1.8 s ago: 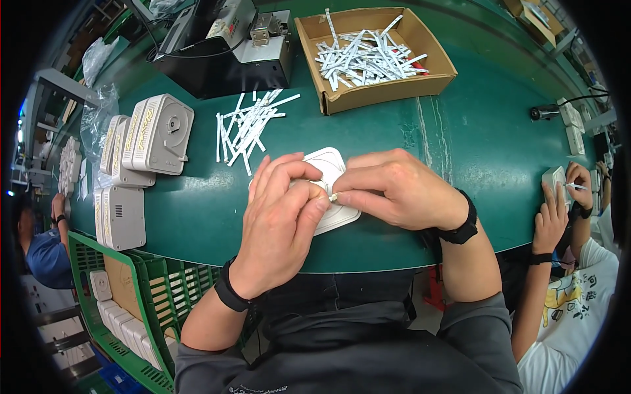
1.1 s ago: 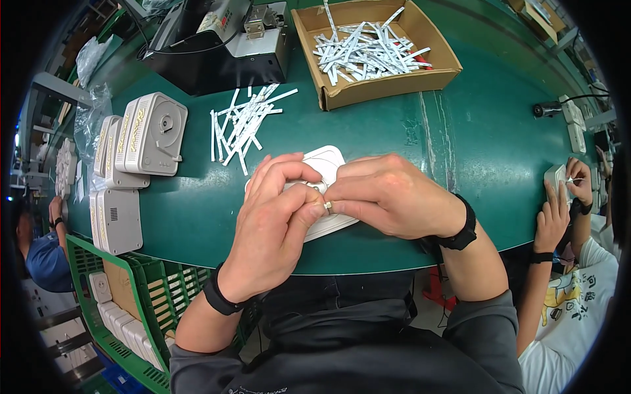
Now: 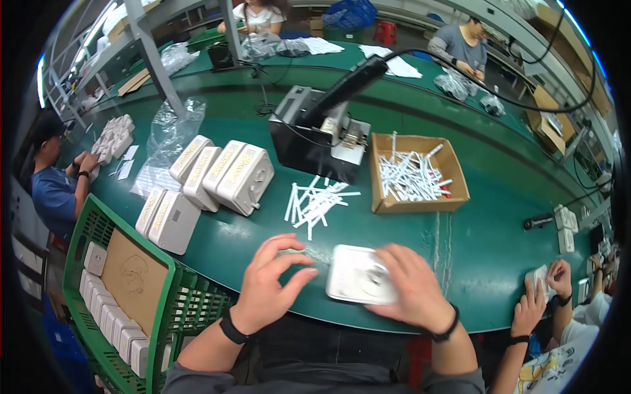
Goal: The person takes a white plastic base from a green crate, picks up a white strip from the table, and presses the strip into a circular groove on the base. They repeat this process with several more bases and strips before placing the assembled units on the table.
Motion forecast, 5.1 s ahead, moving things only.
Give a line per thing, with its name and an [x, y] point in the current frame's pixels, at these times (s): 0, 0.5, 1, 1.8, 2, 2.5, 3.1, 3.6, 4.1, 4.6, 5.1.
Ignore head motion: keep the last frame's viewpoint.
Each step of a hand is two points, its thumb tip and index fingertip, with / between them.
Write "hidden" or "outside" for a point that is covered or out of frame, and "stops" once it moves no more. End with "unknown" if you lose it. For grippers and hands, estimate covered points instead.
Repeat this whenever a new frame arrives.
white plastic base: [363, 275] [505, 253] stops
white plastic base: [247, 180] [249, 177] [251, 188] [357, 260] [367, 256] [367, 256] [367, 256] [354, 257] [354, 254] [354, 249] [358, 249]
thin white strip: [446, 279] [520, 269] stops
thin white strip: hidden hidden hidden [393, 217] [398, 226] [375, 243] [381, 236] [389, 226] [383, 230] stops
left hand: [308, 273]/[304, 261] [244, 204]/[225, 177] [248, 212]/[230, 188] [329, 272]/[322, 250] [351, 246]/[350, 221] [377, 242]/[378, 231] [368, 288]/[380, 243] [336, 267]/[349, 237] [351, 262]/[345, 248] [353, 256]/[347, 248] [355, 249]/[352, 246]
right hand: [378, 305]/[385, 251] [434, 280]/[453, 250] [307, 236]/[325, 232] [394, 235]/[395, 239] [399, 242]/[395, 249] [385, 257]/[382, 244] [382, 243]/[382, 228] [390, 236]/[387, 227] [386, 241]/[383, 231] stops

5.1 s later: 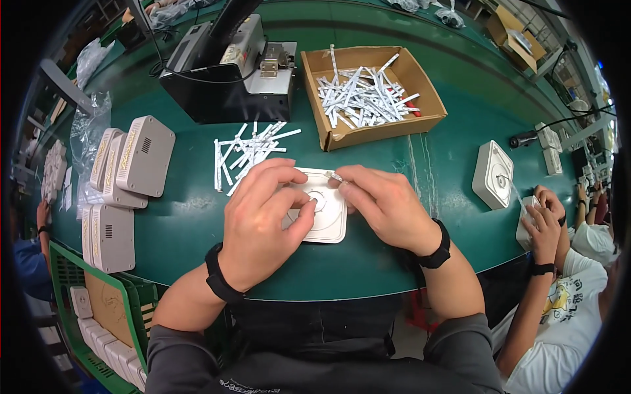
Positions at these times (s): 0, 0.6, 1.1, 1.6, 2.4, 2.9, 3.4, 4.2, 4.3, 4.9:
white plastic base: [310, 205] [315, 206] [313, 204] [314, 204] [322, 212] [322, 212] [320, 210] [426, 195] [454, 181] [474, 174]
white plastic base: [146, 157] [146, 157] [146, 157] [146, 157] [146, 157] [146, 157] [146, 157] [146, 157] [146, 157] [157, 150]
thin white strip: [336, 177] [348, 192] [371, 215] [368, 217] [350, 227] [351, 232] [353, 236] [433, 218] [443, 215] [499, 198]
left hand: [306, 205]/[301, 203] [314, 220]/[314, 210] [318, 224]/[319, 213] [318, 223]/[316, 215] [321, 232]/[319, 229] [322, 233]/[318, 231] [321, 235]/[315, 235] [279, 158]/[270, 155] [264, 155]/[252, 149] [166, 161]/[148, 129]
right hand: [345, 187]/[337, 177] [351, 194]/[343, 192] [347, 220]/[343, 216] [344, 221]/[340, 218] [347, 228]/[339, 224] [347, 233]/[337, 229] [346, 236]/[335, 229] [427, 232]/[460, 186] [452, 219]/[486, 183] [329, 193]/[333, 153]

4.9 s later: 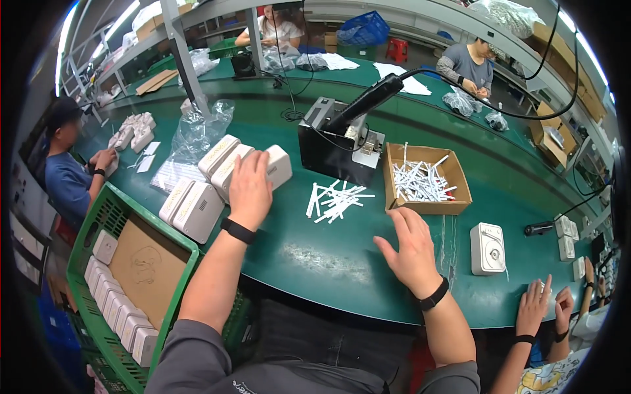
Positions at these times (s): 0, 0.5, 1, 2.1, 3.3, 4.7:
white plastic base: [268, 170] [350, 234] [379, 249] [379, 248] [357, 245] [356, 266]
thin white strip: hidden hidden hidden [363, 221] [384, 233] [374, 249]
left hand: [267, 181]/[266, 152] [333, 256]/[357, 232] [368, 266]/[375, 250] [341, 201]/[340, 199] [345, 252]/[345, 237] [358, 254]/[355, 242]
right hand: [383, 240]/[393, 213] [413, 219]/[415, 211] [406, 224]/[407, 220] [407, 222]/[416, 210] [391, 240]/[392, 236] [378, 252]/[379, 248]

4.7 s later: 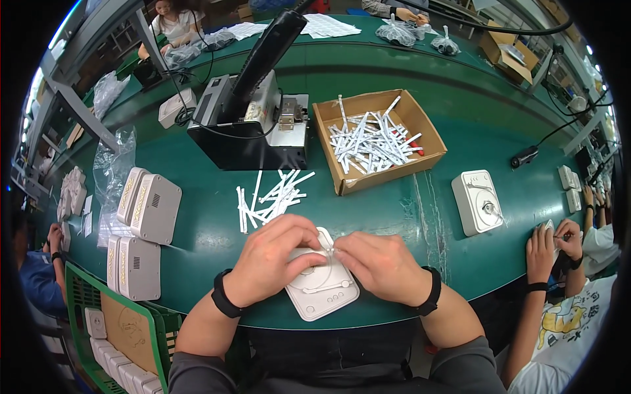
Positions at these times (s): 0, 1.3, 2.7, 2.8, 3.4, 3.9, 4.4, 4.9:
thin white strip: [334, 250] [341, 242] [349, 245] [349, 244] [345, 248] [368, 252] [367, 254] [362, 258]
left hand: [317, 259]/[309, 247] [318, 256]/[319, 250] [328, 262]/[325, 254] [329, 262]/[326, 254] [329, 262]/[330, 253] [329, 259]/[327, 254] [330, 263]/[327, 257] [329, 265]/[327, 262]
right hand: [342, 253]/[341, 247] [346, 249]/[342, 242] [336, 251]/[340, 245] [337, 251]/[340, 245] [352, 242]/[353, 241] [351, 254]/[354, 250] [351, 257]/[352, 252] [350, 264]/[348, 259]

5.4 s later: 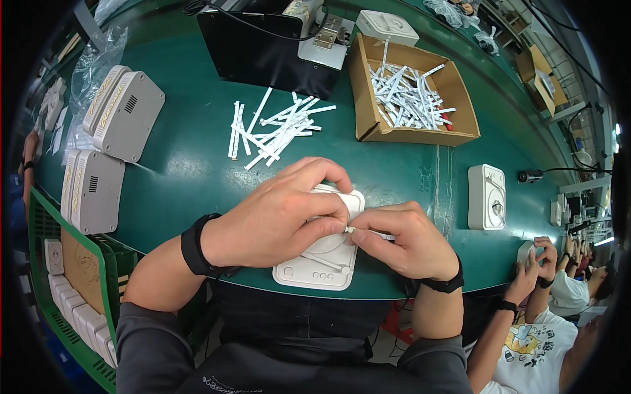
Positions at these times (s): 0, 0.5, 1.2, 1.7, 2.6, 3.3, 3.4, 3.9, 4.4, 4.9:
white plastic base: [319, 238] [318, 243] [313, 241] [399, 211] [483, 187] stops
white plastic base: [130, 116] [130, 116] [130, 116] [130, 116] [130, 116] [209, 160] [304, 213] [349, 217] stops
thin white strip: [375, 234] [354, 230] [371, 233] [460, 199] [522, 184] stops
left hand: [333, 227]/[334, 223] [334, 230]/[333, 227] [317, 179]/[315, 172] [297, 144]/[291, 150] [249, 124]/[236, 110] [188, 202]/[201, 156] [259, 241]/[298, 217] [295, 143]/[290, 122] [295, 116]/[291, 111] [381, 182]/[377, 170]
right hand: [356, 238]/[352, 235] [353, 238]/[348, 234] [364, 227]/[391, 197] [375, 258]/[385, 225] [359, 199]/[360, 164] [355, 202]/[360, 174] [367, 187]/[373, 162] [379, 170]/[384, 156] [383, 171]/[385, 160] [394, 186]/[385, 169]

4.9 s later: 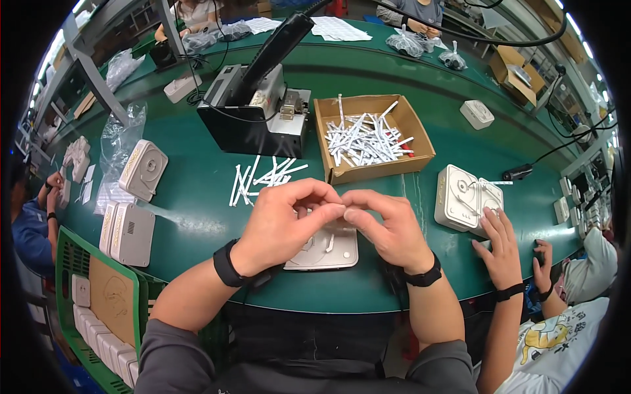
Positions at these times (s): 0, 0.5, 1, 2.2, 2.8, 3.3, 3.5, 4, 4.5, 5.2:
thin white strip: [344, 208] [345, 202] [340, 209] [335, 230] [326, 236] [325, 230] [326, 230] [325, 234] [323, 241] [320, 235]
left hand: [338, 212]/[336, 203] [285, 239]/[293, 229] [307, 239]/[310, 231] [315, 238]/[318, 233] [312, 230]/[313, 224] [313, 235]/[315, 231] [315, 233]/[316, 229] [313, 235]/[315, 233] [312, 243]/[316, 237] [308, 237]/[310, 238]
right hand: [349, 213]/[343, 202] [351, 207]/[348, 203] [347, 213]/[341, 211] [337, 233]/[340, 231] [321, 243]/[325, 233] [330, 222]/[335, 227] [333, 223]/[339, 231] [328, 237]/[336, 246] [329, 245]/[333, 244] [323, 240]/[326, 239]

